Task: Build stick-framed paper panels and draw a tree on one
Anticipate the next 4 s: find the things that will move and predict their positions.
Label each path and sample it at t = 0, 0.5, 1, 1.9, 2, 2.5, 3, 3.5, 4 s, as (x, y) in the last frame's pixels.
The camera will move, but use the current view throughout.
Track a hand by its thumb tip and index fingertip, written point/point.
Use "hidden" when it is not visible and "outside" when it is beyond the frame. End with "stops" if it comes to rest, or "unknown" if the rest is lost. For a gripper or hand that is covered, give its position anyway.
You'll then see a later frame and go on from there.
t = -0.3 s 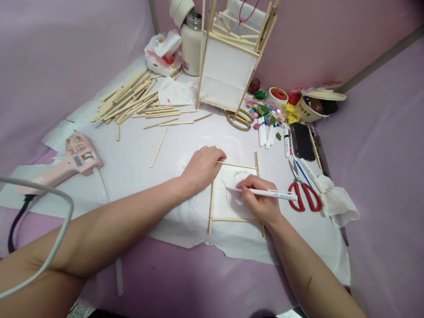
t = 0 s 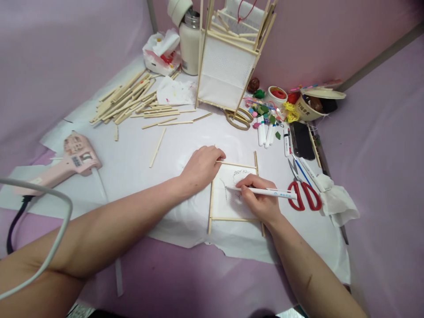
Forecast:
white marker pen: (262, 192) (260, 190) (261, 189) (260, 187) (259, 187) (259, 185) (255, 184) (254, 184) (251, 184)
right hand: (244, 186)/(238, 189) (242, 185)/(236, 187) (244, 184)/(238, 186) (242, 181)/(237, 183) (242, 181)/(236, 182) (241, 179)/(237, 180) (239, 179)/(233, 179) (237, 179)/(232, 178) (236, 179)/(230, 176)

